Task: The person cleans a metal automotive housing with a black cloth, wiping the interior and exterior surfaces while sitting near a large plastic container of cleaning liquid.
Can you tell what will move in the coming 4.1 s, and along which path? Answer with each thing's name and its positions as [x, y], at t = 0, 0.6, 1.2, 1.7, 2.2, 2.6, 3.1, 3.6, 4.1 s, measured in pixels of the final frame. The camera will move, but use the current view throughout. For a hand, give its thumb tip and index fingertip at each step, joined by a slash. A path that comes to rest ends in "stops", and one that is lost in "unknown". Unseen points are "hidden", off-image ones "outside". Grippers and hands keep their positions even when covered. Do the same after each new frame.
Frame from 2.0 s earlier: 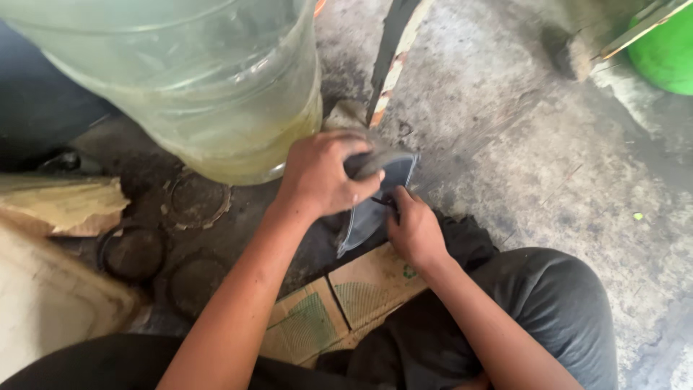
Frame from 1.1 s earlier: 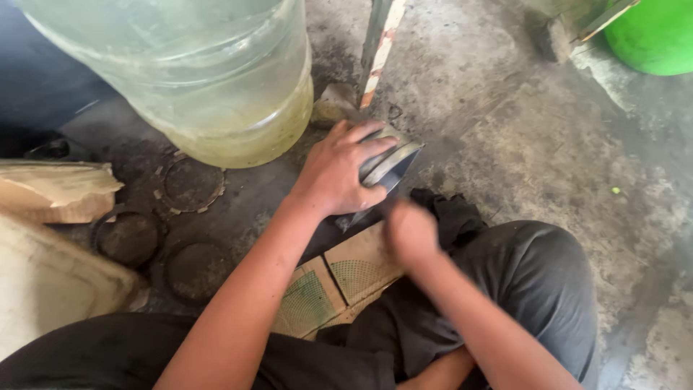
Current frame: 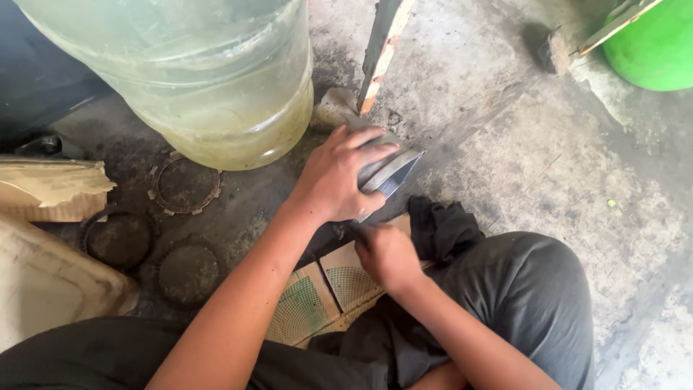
thin black rod tool: [358, 232] [402, 198] [376, 222] [398, 193] [372, 233] [371, 228] [402, 189] [370, 226] hidden
right hand: [369, 240]/[375, 236] [404, 198]/[403, 197] [373, 231]/[369, 229] [399, 199]/[400, 191] [375, 246]/[368, 231] [369, 238]/[370, 227] [394, 209]/[399, 209] [375, 226]/[379, 221] [398, 196]/[400, 192]

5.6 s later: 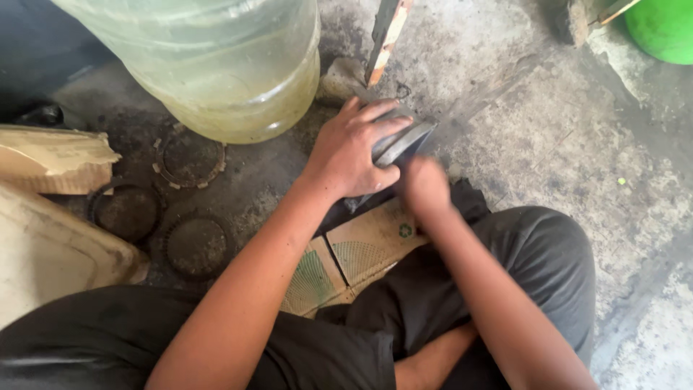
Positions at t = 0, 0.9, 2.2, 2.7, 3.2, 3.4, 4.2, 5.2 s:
right hand: [396, 180]/[400, 180] [375, 190]/[378, 185] [390, 193]/[389, 186] [381, 197]/[377, 189] [390, 186]/[393, 189] [379, 204]/[376, 198] [378, 181]/[374, 173] [380, 195]/[378, 192]

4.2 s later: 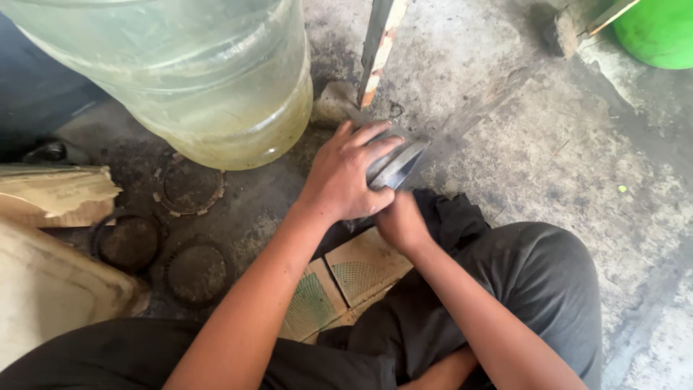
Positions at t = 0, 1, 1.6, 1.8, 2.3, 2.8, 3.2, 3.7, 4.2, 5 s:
thin black rod tool: hidden hidden hidden hidden hidden hidden hidden hidden [374, 221] [403, 184]
right hand: [375, 201]/[371, 193] [378, 215]/[376, 212] [390, 198]/[392, 200] [376, 207]/[377, 204] [386, 193]/[384, 190] [370, 208]/[370, 201] [383, 209]/[381, 205] [394, 206]/[398, 205] [381, 225]/[383, 216] [397, 199]/[392, 188]

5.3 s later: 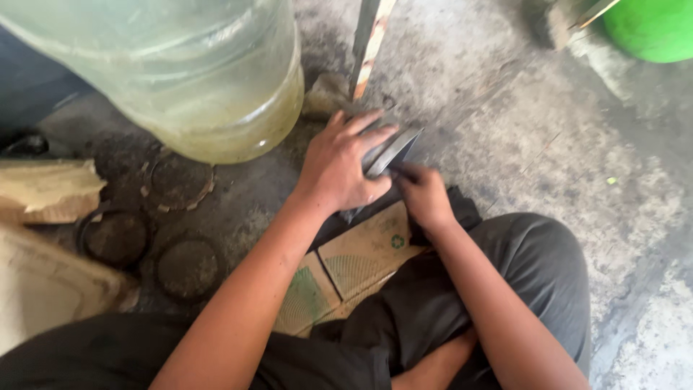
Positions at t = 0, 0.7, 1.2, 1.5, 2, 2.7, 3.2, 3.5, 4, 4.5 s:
gray metal housing: [384, 157] [386, 155] [387, 156] [388, 155] [386, 152] [388, 151] [390, 149] [393, 146] [389, 147] [390, 153]
thin black rod tool: [401, 172] [393, 178] [373, 209] hidden hidden hidden hidden hidden hidden [396, 175]
right hand: [397, 180]/[390, 172] [387, 198]/[385, 192] [374, 204]/[369, 197] [377, 192]/[373, 185] [384, 182]/[386, 179] [381, 177]/[384, 174] [370, 195]/[372, 192] [383, 180]/[385, 178] [375, 190]/[378, 190] [399, 184]/[398, 183]

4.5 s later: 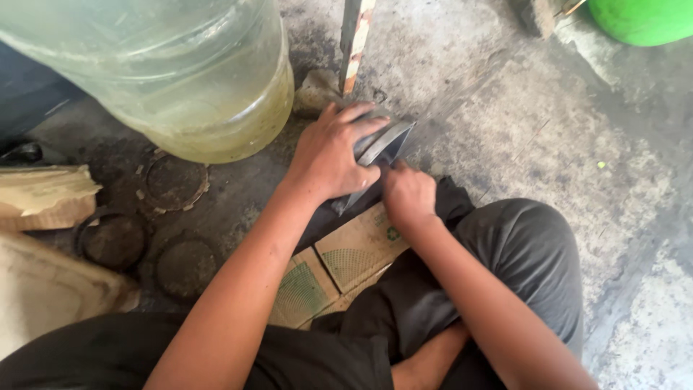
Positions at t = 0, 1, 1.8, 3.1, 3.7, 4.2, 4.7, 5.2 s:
right hand: [390, 182]/[389, 181] [372, 198]/[373, 195] [358, 195]/[361, 193] [354, 195]/[353, 188] [365, 180]/[367, 180] [360, 203]/[363, 197] [385, 182]/[383, 180] [376, 174]/[377, 172]

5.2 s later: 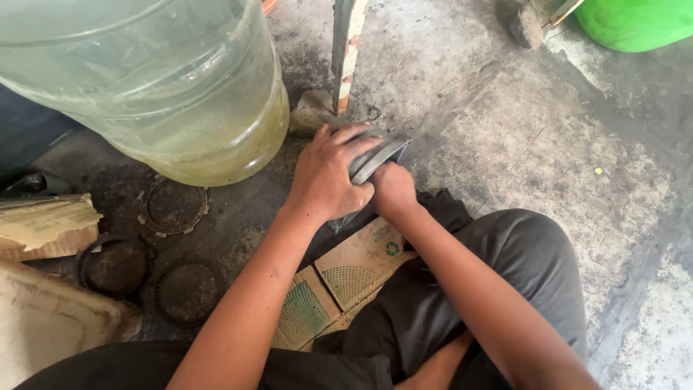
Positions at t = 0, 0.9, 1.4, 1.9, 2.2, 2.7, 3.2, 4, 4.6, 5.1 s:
gray metal housing: [370, 167] [375, 168] [332, 167] [374, 161] [375, 162] [375, 166] [375, 162] [378, 161] stops
thin black rod tool: hidden [346, 195] [346, 195] [380, 177] [391, 171] [378, 197] [382, 184] [378, 204] hidden hidden
left hand: [358, 185]/[374, 139] [368, 187]/[378, 141] [340, 184]/[349, 140] [365, 179]/[375, 136] [366, 180]/[375, 135] [368, 180]/[379, 133] [369, 183]/[375, 136] [370, 180]/[381, 132] stops
right hand: [374, 186]/[375, 184] [348, 227]/[343, 212] [386, 296]/[385, 291] [377, 204]/[390, 207] [391, 179]/[400, 180] [378, 198]/[390, 200] [386, 185]/[395, 191] [376, 205]/[390, 206] [373, 204]/[388, 208] [369, 216]/[380, 220]

